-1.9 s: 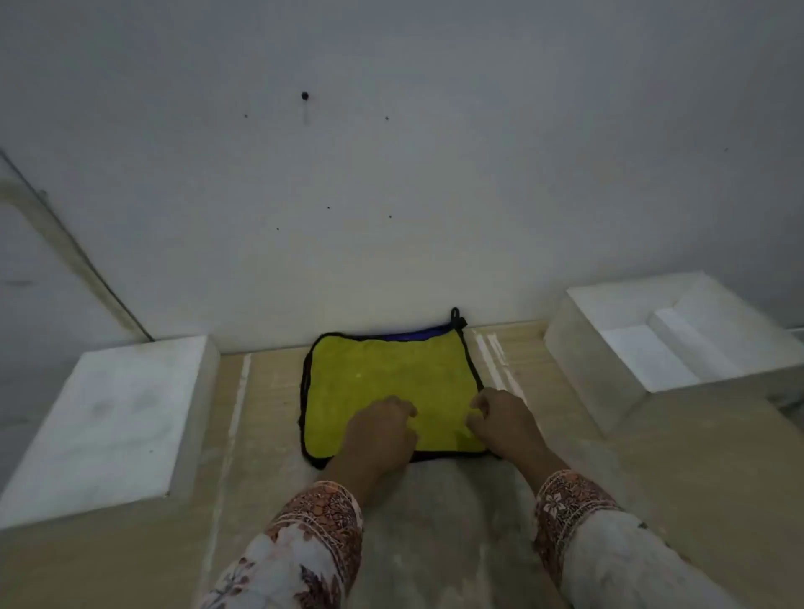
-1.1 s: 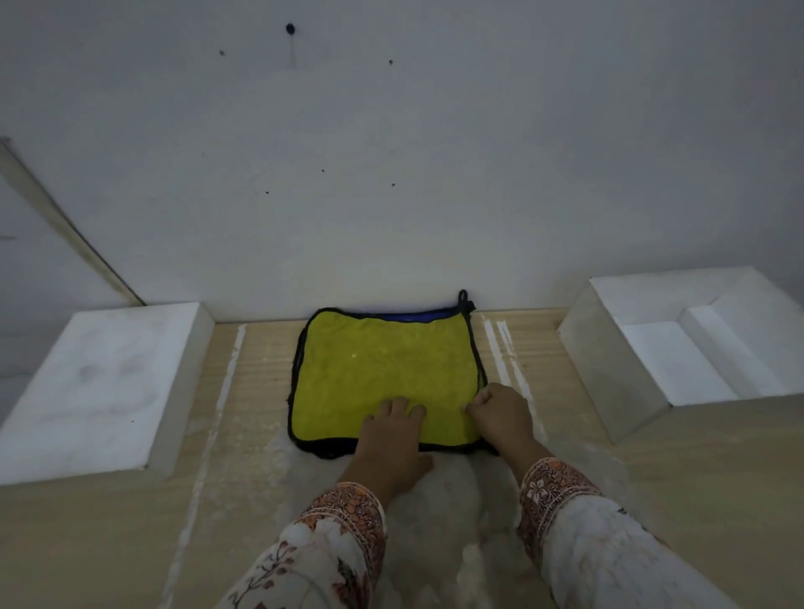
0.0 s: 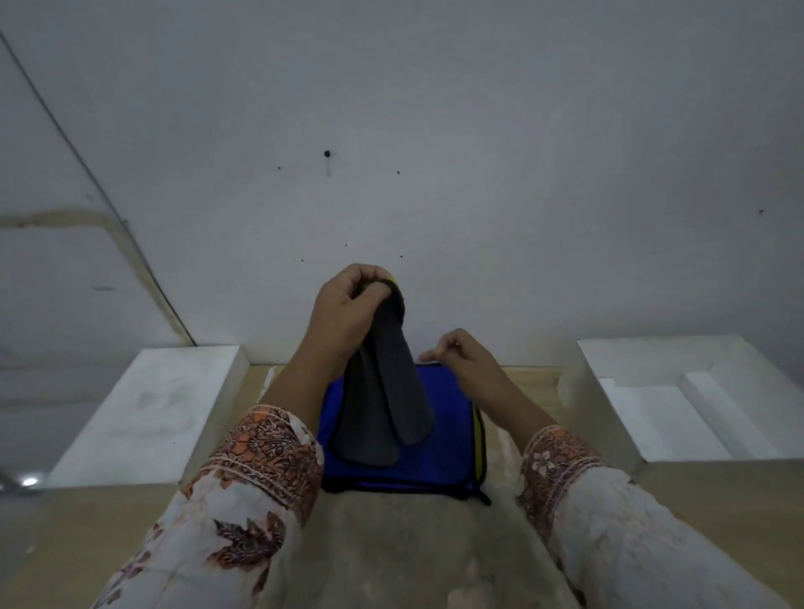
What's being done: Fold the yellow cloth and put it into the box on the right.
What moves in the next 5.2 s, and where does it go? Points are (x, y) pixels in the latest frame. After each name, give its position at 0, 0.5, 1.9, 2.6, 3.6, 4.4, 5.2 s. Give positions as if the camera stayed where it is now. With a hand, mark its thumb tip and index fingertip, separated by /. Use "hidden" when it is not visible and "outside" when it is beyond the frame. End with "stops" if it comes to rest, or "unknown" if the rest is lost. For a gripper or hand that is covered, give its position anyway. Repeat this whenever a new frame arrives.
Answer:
yellow cloth with grey back: (383, 383) (432, 356) (471, 543) (459, 489) (469, 463) (456, 480) (452, 482)
left hand: (384, 285)/(393, 283) (422, 248)/(428, 249) (423, 557)/(414, 566) (403, 454)/(393, 431) (440, 444)/(427, 452) (396, 435)/(390, 436) (410, 519)/(385, 500)
right hand: (432, 350)/(436, 354) (463, 352)/(450, 341) (535, 584)/(531, 578) (498, 435)/(491, 428) (499, 406)/(493, 403) (503, 430)/(501, 424) (510, 498)/(513, 475)

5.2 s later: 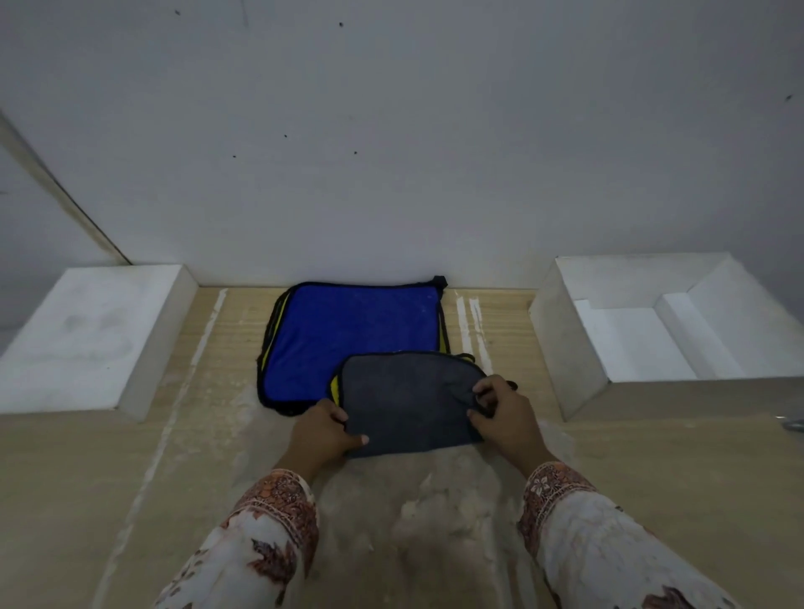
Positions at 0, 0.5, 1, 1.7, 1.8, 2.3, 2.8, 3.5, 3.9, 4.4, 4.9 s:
yellow cloth with grey back: (411, 404) (413, 415) (410, 412) (409, 414) (407, 416) (406, 408) (409, 409) (421, 412) (432, 415) (426, 411) (425, 410)
left hand: (367, 439)/(341, 422) (354, 372)/(349, 353) (350, 371)/(339, 369) (356, 435)/(332, 444) (350, 441)/(326, 439) (328, 386)/(314, 376) (338, 381)/(329, 380) (379, 367)/(372, 348) (404, 375)/(402, 362) (377, 372)/(372, 354) (377, 372)/(370, 363)
right hand: (470, 418)/(475, 397) (479, 391)/(486, 381) (475, 371)/(481, 363) (470, 413)/(476, 408) (472, 419)/(473, 411) (371, 438)/(379, 432) (330, 470)/(340, 455) (391, 443)/(395, 438) (412, 454)/(423, 451) (394, 450)/(403, 449) (383, 460)/(393, 461)

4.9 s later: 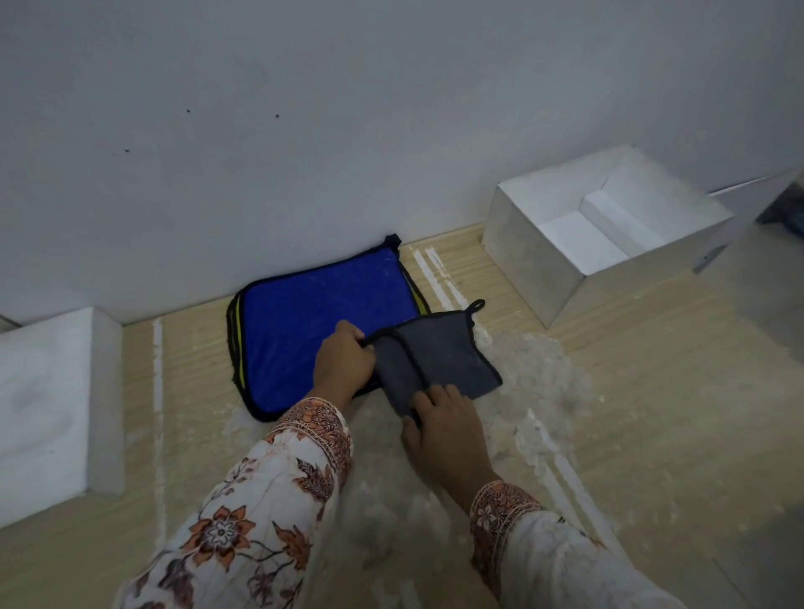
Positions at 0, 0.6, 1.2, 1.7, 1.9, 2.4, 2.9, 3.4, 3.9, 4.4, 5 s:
yellow cloth with grey back: (431, 362) (429, 369) (431, 365) (429, 364) (439, 358) (456, 355) (455, 359) (461, 366) (459, 336) (565, 214) (585, 228)
left hand: (369, 344)/(359, 338) (378, 338)/(362, 321) (399, 339)/(394, 322) (388, 339)/(378, 336) (406, 318)/(387, 308) (432, 326)/(417, 319) (446, 333)/(419, 325) (447, 334)/(432, 329) (439, 298)/(436, 289) (506, 183)/(499, 191) (552, 198)/(533, 180)
right hand: (409, 422)/(419, 419) (435, 411)/(441, 407) (440, 397)/(444, 399) (426, 406)/(430, 397) (451, 386)/(454, 377) (487, 369)/(493, 366) (467, 373)/(475, 353) (459, 383)/(470, 360) (465, 316)/(454, 318) (568, 189)/(563, 175) (602, 210)/(582, 206)

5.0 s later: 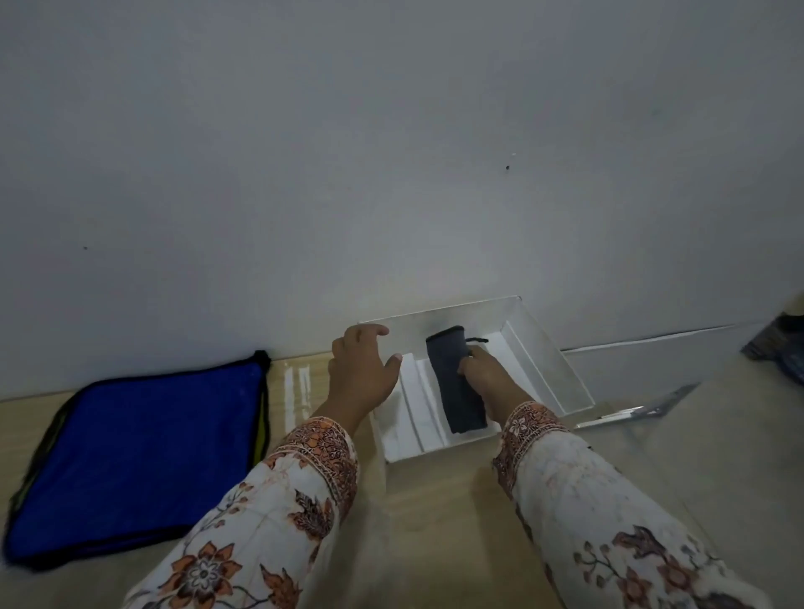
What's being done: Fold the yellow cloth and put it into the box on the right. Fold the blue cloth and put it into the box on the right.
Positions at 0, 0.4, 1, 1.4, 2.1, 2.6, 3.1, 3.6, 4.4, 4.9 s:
yellow cloth with grey back: (455, 379) (444, 396) (441, 390) stops
blue cloth with grey back: (144, 455) (144, 455) (144, 455) (144, 455) (144, 455) (144, 455) (147, 448) (89, 444) (114, 401) (137, 376)
left hand: (396, 353)/(383, 328) (396, 355)/(380, 315) (396, 360)/(380, 317) (395, 356)/(381, 324) (193, 423)/(193, 410) (155, 524)/(159, 490) (175, 510)/(165, 445) (102, 423)/(108, 423) outside outside
right hand: (464, 368)/(454, 356) (456, 392)/(453, 385) (448, 375)/(458, 348) (439, 368)/(442, 350) (245, 380)/(244, 378) (214, 486)/(242, 475) (176, 455)/(191, 443) (162, 436)/(159, 409) (127, 347)/(131, 356) (151, 305)/(187, 321)

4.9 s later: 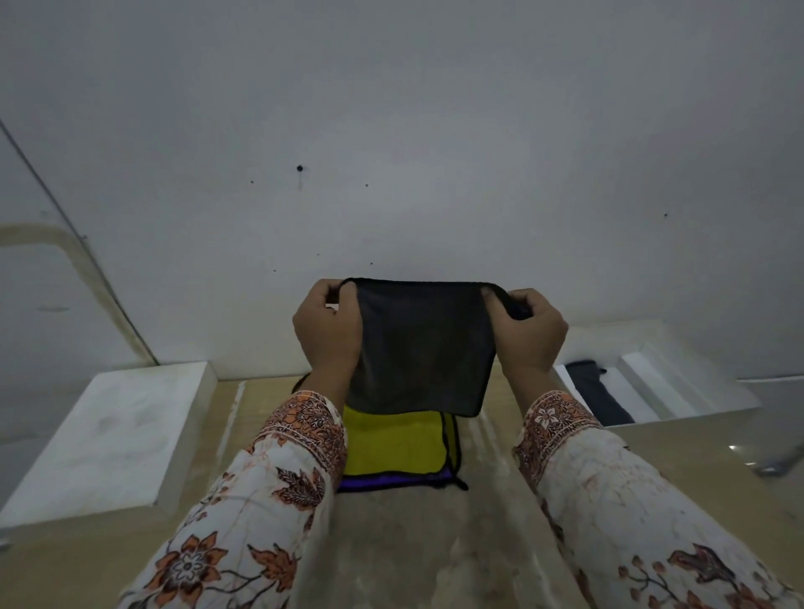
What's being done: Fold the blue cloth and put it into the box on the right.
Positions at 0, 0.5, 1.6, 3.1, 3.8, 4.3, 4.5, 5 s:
blue cloth with grey back: (418, 348) (454, 351) (455, 455) (454, 432) (458, 428) (457, 435) (457, 436) (460, 468)
left hand: (345, 283)/(353, 292) (397, 292)/(401, 289) (407, 449)/(399, 461) (417, 429)/(410, 419) (395, 436)/(404, 422) (393, 445)/(403, 440) (398, 443)/(401, 447) (399, 489)/(385, 483)
right hand: (489, 288)/(497, 301) (528, 290)/(530, 293) (515, 454)/(533, 463) (498, 429)/(501, 417) (528, 479)/(519, 469) (520, 471)/(519, 475) (513, 460)/(514, 485) (537, 486)/(546, 489)

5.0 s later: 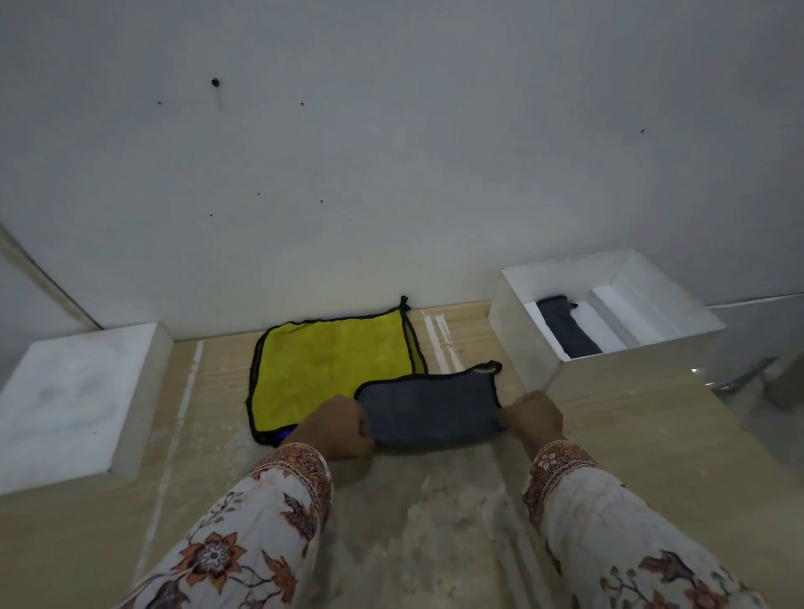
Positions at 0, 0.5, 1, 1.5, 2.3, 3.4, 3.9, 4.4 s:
blue cloth with grey back: (430, 409) (420, 435) (416, 432) (421, 432) (432, 426) (454, 423) (451, 424) (463, 416)
left hand: (365, 435)/(348, 431) (375, 394)/(372, 379) (370, 384)/(368, 389) (362, 390)/(356, 395) (363, 400)/(357, 393) (387, 394)/(388, 390) (401, 396)/(388, 397) (419, 380)/(406, 364)
right hand: (504, 421)/(513, 423) (461, 391)/(459, 375) (453, 377)/(450, 379) (401, 403)/(406, 403) (356, 483)/(350, 465) (425, 441)/(434, 446) (403, 469)/(419, 461) (449, 444)/(451, 435)

